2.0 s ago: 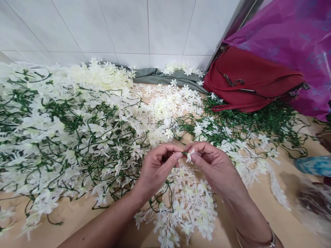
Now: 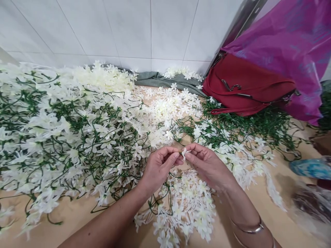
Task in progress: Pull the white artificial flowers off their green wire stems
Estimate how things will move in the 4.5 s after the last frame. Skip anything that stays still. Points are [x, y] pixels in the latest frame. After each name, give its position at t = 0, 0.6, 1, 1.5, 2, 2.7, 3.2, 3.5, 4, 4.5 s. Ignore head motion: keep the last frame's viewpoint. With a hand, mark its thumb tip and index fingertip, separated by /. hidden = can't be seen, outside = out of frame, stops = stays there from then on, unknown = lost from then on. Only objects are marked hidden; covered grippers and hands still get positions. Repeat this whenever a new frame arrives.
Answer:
green wire stem: hidden hidden [154, 190] [158, 184] [160, 181] [163, 183] [165, 178] [164, 183] [156, 178] [158, 173]
white artificial flower: hidden hidden hidden hidden hidden hidden [193, 157] [181, 168] [173, 155] [174, 150]
left hand: [182, 153]/[180, 155] [181, 153]/[181, 155] [127, 129]/[79, 76] [168, 148]/[167, 134] [174, 150]/[173, 142] [176, 160]/[177, 161] [177, 165]/[183, 159] [176, 165]/[179, 167] [169, 157]/[167, 160] [171, 151]/[171, 154]
right hand: [185, 153]/[184, 152] [182, 152]/[184, 154] [189, 148]/[186, 147] [176, 157]/[169, 144] [174, 174]/[165, 172] [194, 160]/[189, 159] [195, 160]/[194, 159] [185, 163]/[187, 165] [187, 151]/[184, 155] [190, 161]/[191, 159]

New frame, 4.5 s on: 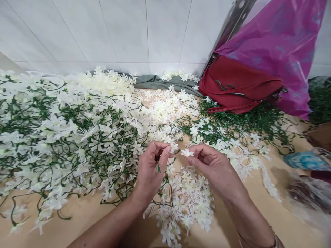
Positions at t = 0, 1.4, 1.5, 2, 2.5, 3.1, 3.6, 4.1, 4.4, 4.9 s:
green wire stem: [159, 168] [165, 176] [164, 175] [166, 177] [171, 163] [169, 165] [168, 161] [165, 163] stops
white artificial flower: [173, 147] [178, 154] [179, 153] [181, 152] [186, 153] [191, 151] [187, 156] [186, 157] [182, 159] [180, 158]
white artificial flower: [187, 153] [180, 152] [181, 152] [182, 151] [186, 153] [191, 151] [187, 156] [186, 157] [182, 159] [180, 158]
left hand: [170, 148]/[170, 151] [176, 156]/[179, 155] [176, 157]/[180, 155] [178, 158]/[181, 157] [172, 156]/[178, 148] [176, 158]/[181, 159] [176, 154]/[179, 155] [179, 158]/[182, 159] [178, 160]/[180, 164] [177, 159]/[178, 164]
right hand: [188, 157]/[189, 155] [182, 154]/[183, 157] [183, 154]/[185, 157] [183, 155]/[184, 154] [188, 153]/[190, 154] [191, 150]/[194, 151] [187, 155]/[188, 154] [184, 156]/[186, 157] [181, 157]/[184, 160] [179, 156]/[183, 161]

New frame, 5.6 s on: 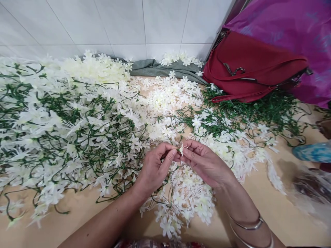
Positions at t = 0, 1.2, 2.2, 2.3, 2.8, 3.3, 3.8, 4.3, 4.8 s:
green wire stem: [167, 158] [158, 159] [170, 157] [172, 156] [173, 157] [172, 157] [174, 156] [176, 158] [177, 158]
white artificial flower: hidden hidden [194, 139] [188, 143] [175, 145] [171, 143] [173, 144] [177, 147] [181, 150]
left hand: [176, 151]/[178, 154] [155, 138]/[156, 132] [162, 146]/[177, 144] [164, 148]/[180, 144] [172, 149]/[173, 150] [170, 144]/[171, 144] [173, 145]/[175, 144] [175, 151]/[179, 148] [177, 154]/[182, 150]
right hand: [183, 150]/[183, 149] [193, 140]/[190, 137] [198, 139]/[199, 141] [192, 143]/[192, 145] [194, 141]/[189, 138] [192, 142]/[189, 144] [181, 148]/[185, 146] [181, 149]/[184, 148] [182, 149]/[183, 149]

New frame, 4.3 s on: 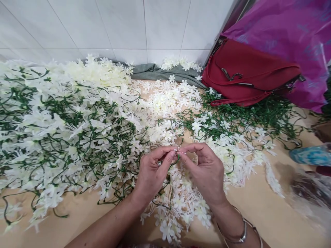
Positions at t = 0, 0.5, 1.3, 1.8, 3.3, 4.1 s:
green wire stem: [175, 161] [177, 161] [168, 155] [166, 154] [171, 158] [172, 163]
white artificial flower: [177, 149] [180, 153] [188, 147] [181, 158] [189, 154] [183, 153]
left hand: [175, 154]/[179, 150] [177, 157]/[182, 153] [166, 145]/[170, 137] [164, 143]/[169, 137] [174, 147]/[177, 149] [179, 153]/[179, 157]
right hand: [181, 152]/[184, 151] [182, 151]/[183, 152] [189, 148]/[194, 148] [179, 157]/[183, 160] [189, 152]/[191, 151] [183, 152]/[187, 153]

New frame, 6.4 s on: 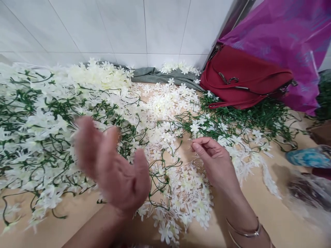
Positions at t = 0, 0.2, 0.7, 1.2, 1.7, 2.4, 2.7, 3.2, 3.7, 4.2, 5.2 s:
green wire stem: [164, 172] [168, 168] [172, 162] [170, 164] [172, 164] [170, 165] [171, 166] [171, 166] [169, 173] [168, 173] [169, 161]
white artificial flower: hidden hidden hidden [174, 145] [175, 147] [173, 148] [176, 151] [178, 149] [179, 152] [179, 151] [186, 151]
left hand: [147, 146]/[136, 126] [169, 156]/[181, 145] [171, 152]/[170, 146] [166, 150]/[170, 142] [169, 151]/[174, 144] [167, 148]/[169, 145] [171, 151]/[174, 149] [175, 153]/[178, 151] [175, 154]/[179, 152] [175, 153]/[175, 150] [173, 148]/[173, 146]
right hand: [194, 143]/[193, 142] [186, 147]/[179, 141] [183, 152]/[180, 156] [184, 147]/[180, 142] [186, 148]/[184, 150] [179, 153]/[184, 159] [176, 153]/[180, 161] [179, 152]/[181, 152] [180, 153]/[177, 148] [183, 153]/[181, 154] [188, 150]/[195, 151]

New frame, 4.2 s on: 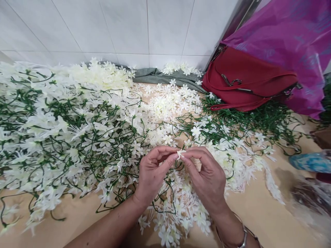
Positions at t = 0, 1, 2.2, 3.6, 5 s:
green wire stem: [170, 176] [171, 164] [170, 177] [169, 176] [166, 169]
white artificial flower: [180, 154] [188, 154] [182, 161] [179, 155] hidden
left hand: [177, 156]/[176, 153] [174, 151]/[175, 149] [178, 159]/[178, 164] [175, 156]/[176, 161] [163, 149]/[162, 149]
right hand: [185, 156]/[183, 158] [190, 153]/[197, 155] [182, 158]/[187, 159] [178, 154]/[185, 157] [190, 147]/[189, 145]

